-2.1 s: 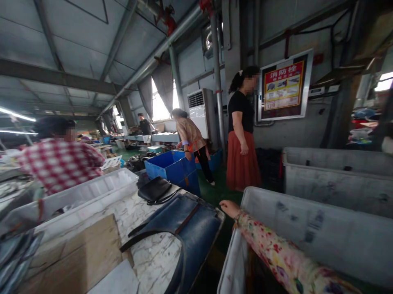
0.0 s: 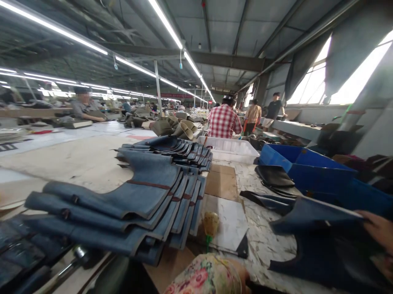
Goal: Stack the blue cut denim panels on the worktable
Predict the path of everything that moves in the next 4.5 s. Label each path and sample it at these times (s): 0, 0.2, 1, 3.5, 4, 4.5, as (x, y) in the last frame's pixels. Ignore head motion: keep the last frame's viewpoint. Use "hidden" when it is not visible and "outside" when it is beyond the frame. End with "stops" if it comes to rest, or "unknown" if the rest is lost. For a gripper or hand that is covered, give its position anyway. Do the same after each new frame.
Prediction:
blue denim panel with brown stripe: hidden hidden (298, 172) (126, 147) (120, 193) (154, 182)

